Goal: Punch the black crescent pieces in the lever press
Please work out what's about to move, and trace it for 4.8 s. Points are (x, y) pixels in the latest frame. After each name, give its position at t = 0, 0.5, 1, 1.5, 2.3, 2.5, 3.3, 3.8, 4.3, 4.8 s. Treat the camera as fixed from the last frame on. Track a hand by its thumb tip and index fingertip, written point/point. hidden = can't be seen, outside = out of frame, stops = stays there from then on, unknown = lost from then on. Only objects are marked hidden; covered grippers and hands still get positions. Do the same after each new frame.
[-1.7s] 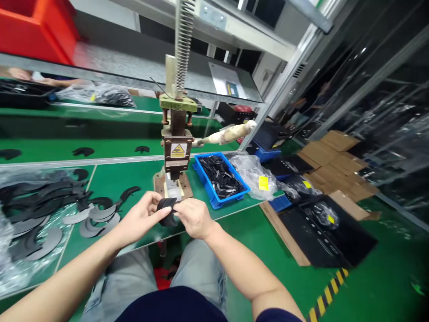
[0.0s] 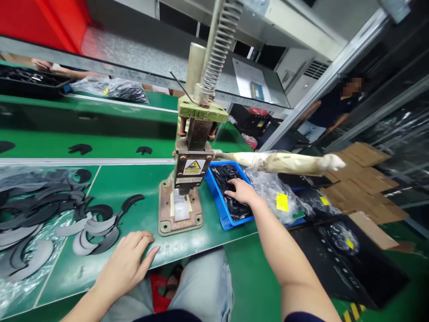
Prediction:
tape-wrapped press lever: (282, 162) (282, 162) (282, 162) (282, 162) (271, 159) (269, 161) (227, 200) stops
small black connector strip: hidden (229, 183) (203, 211) (174, 242) (173, 195) (176, 195) stops
black crescent piece: (131, 200) (131, 200) (131, 200) (131, 200) (131, 200) (131, 200) (131, 200) (140, 197) (143, 197) (171, 193)
left hand: (156, 249)/(154, 243) (155, 250)/(153, 245) (158, 253)/(160, 243) (167, 253)/(171, 244) (168, 197)/(171, 196) (172, 199)/(176, 198) (128, 191)/(127, 188) (138, 203)/(141, 193) (143, 200)/(135, 201) (176, 195)/(167, 198)
right hand: (226, 193)/(228, 183) (223, 185)/(227, 186) (207, 218)/(203, 202) (182, 248)/(177, 227) (279, 166)/(288, 114) (288, 156)/(266, 166) (229, 231)/(231, 241) (232, 232)/(231, 242) stops

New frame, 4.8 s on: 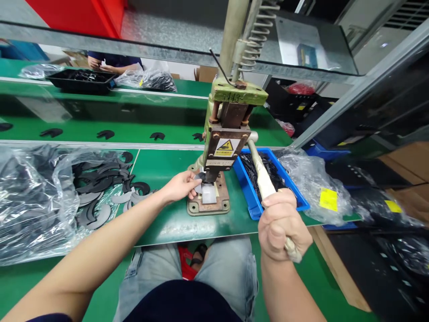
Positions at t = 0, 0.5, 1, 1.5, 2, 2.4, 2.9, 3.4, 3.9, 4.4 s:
tape-wrapped press lever: (266, 185) (268, 185) (264, 182) (263, 181) (263, 182) (262, 182) (263, 184) (262, 183) (264, 182) (365, 132)
small black connector strip: (208, 182) (208, 182) (208, 182) (208, 182) (208, 182) (208, 182) (208, 182) (208, 182) (208, 182) (202, 189)
black crescent piece: (200, 178) (205, 177) (204, 184) (204, 184) (204, 184) (204, 184) (204, 184) (204, 184) (204, 184) (200, 192)
black crescent piece: hidden hidden hidden (146, 192) (149, 186) (172, 186) (192, 178) (198, 178) (199, 183) (193, 185)
left hand: (205, 180)/(196, 183) (209, 180)/(204, 180) (178, 195)/(182, 192) (141, 199)/(144, 191) (146, 185)/(144, 185) (173, 188)/(174, 186) (196, 179)/(189, 183) (202, 180)/(194, 181) (205, 180)/(196, 182) (198, 186)/(186, 190)
right hand: (275, 224)/(269, 233) (275, 223)/(270, 234) (269, 222)/(269, 230) (269, 221)/(268, 229) (270, 221)/(268, 230) (272, 222)/(269, 231) (272, 222)/(269, 231) (271, 221)/(268, 231) (280, 221)/(275, 231) (253, 181)/(268, 166)

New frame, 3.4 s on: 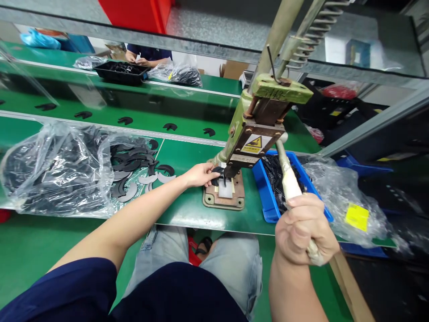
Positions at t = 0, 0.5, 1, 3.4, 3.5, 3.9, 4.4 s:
tape-wrapped press lever: (291, 185) (294, 184) outside stops
left hand: (221, 175)/(213, 175) (224, 176)/(215, 177) (219, 180)/(207, 182) (205, 227)/(209, 222) stops
right hand: (298, 223)/(290, 233) (310, 223)/(299, 234) (280, 182)/(299, 169) (307, 138)/(309, 136) unknown

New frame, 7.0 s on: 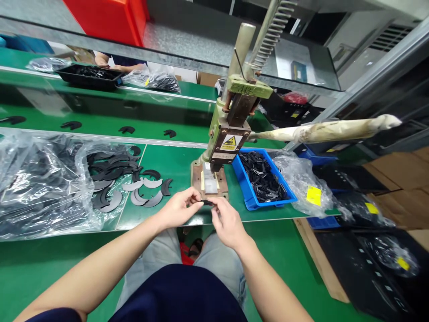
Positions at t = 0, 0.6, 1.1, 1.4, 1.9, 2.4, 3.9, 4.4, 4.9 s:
tape-wrapped press lever: (325, 131) (325, 131) (323, 131) (266, 169) (259, 171) (260, 171) (263, 173) (258, 170) (258, 170)
small black connector strip: (207, 203) (206, 176) stops
black crescent piece: (167, 186) (167, 186) (167, 186) (167, 186) (167, 186) (177, 186) (207, 174) stops
left hand: (204, 206)/(200, 205) (201, 176)/(204, 177) (204, 177)/(209, 178) (205, 177)/(210, 179) (163, 176)/(163, 172) (178, 189)/(180, 178) (212, 174)/(208, 174) (178, 205)/(179, 200) (151, 192)/(155, 185)
right hand: (214, 210)/(207, 201) (302, 163)/(308, 169) (337, 120)/(303, 141) (267, 191)/(270, 202) (260, 196)/(260, 205) (261, 197)/(261, 205) (261, 196)/(263, 206) (259, 196)/(261, 202) (259, 197)/(261, 202)

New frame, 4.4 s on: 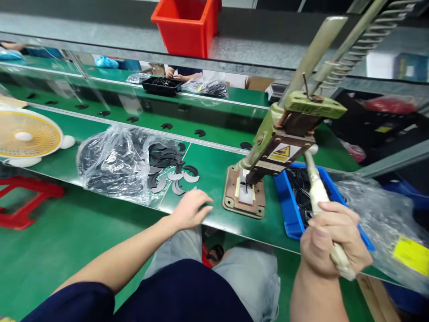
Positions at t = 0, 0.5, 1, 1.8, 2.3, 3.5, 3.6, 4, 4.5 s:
tape-wrapped press lever: (318, 194) (319, 194) (319, 193) (321, 194) (321, 195) (321, 195) (329, 195) outside outside
small black connector strip: (245, 184) (245, 184) (245, 184) (245, 184) (245, 184) (245, 184) (245, 184) (242, 187) (244, 208)
black crescent piece: (246, 187) (246, 187) (246, 187) (246, 187) (246, 187) (246, 187) (246, 187) (242, 189) (245, 211)
black crescent piece: hidden (199, 189) (207, 193) (226, 186) (238, 183) (238, 184) (238, 185) (235, 188) (236, 204)
left hand: (211, 207)/(212, 202) (188, 188)/(193, 182) (203, 195)/(206, 192) (230, 185)/(222, 187) (246, 181)/(239, 182) (244, 182)/(238, 184) (245, 182)/(238, 185) (243, 181)/(231, 186) (245, 202)/(230, 205)
right hand: (315, 226)/(316, 235) (316, 227)/(317, 235) (319, 226)/(317, 237) (320, 227)/(318, 239) (323, 228)/(318, 239) (325, 227)/(320, 239) (343, 222)/(336, 237) (346, 188)/(390, 172) (238, 206)/(242, 208)

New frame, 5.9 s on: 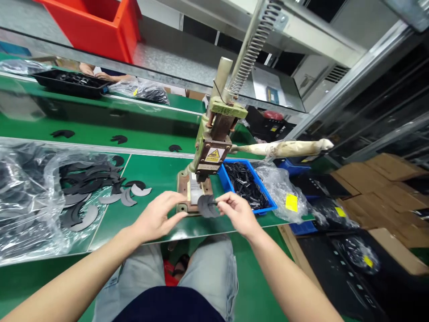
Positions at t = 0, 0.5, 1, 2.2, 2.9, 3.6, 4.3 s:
tape-wrapped press lever: (285, 148) (285, 148) (285, 148) (285, 148) (285, 148) (283, 148) (242, 179)
small black connector strip: (211, 204) (229, 171) (240, 151) hidden hidden hidden hidden
small black connector strip: hidden hidden (249, 172) (194, 212) (192, 223) (190, 184) (195, 186)
left hand: (181, 214)/(187, 203) (165, 207)/(163, 200) (165, 208)/(162, 202) (188, 222)/(193, 208) (188, 227)/(190, 223) (191, 183)/(186, 182) (192, 186)/(195, 187)

